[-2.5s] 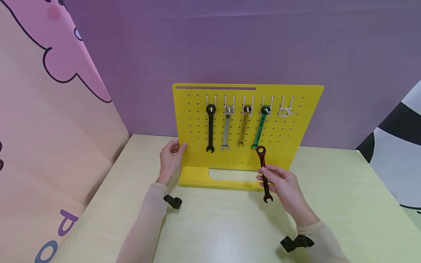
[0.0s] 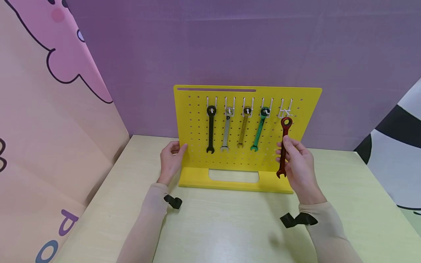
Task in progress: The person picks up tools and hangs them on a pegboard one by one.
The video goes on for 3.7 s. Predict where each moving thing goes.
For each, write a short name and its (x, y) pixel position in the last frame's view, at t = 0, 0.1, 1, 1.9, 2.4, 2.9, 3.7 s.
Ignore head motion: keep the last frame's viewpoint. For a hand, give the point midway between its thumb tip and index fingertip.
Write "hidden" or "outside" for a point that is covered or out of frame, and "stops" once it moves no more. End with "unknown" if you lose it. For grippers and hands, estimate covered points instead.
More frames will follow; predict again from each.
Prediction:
red combination wrench: (284, 148) (284, 147) (287, 143) (286, 142) (285, 141) (285, 138) (281, 135)
right hand: (288, 137) (288, 137) (293, 132) (292, 131) (290, 130) (290, 128) (287, 126)

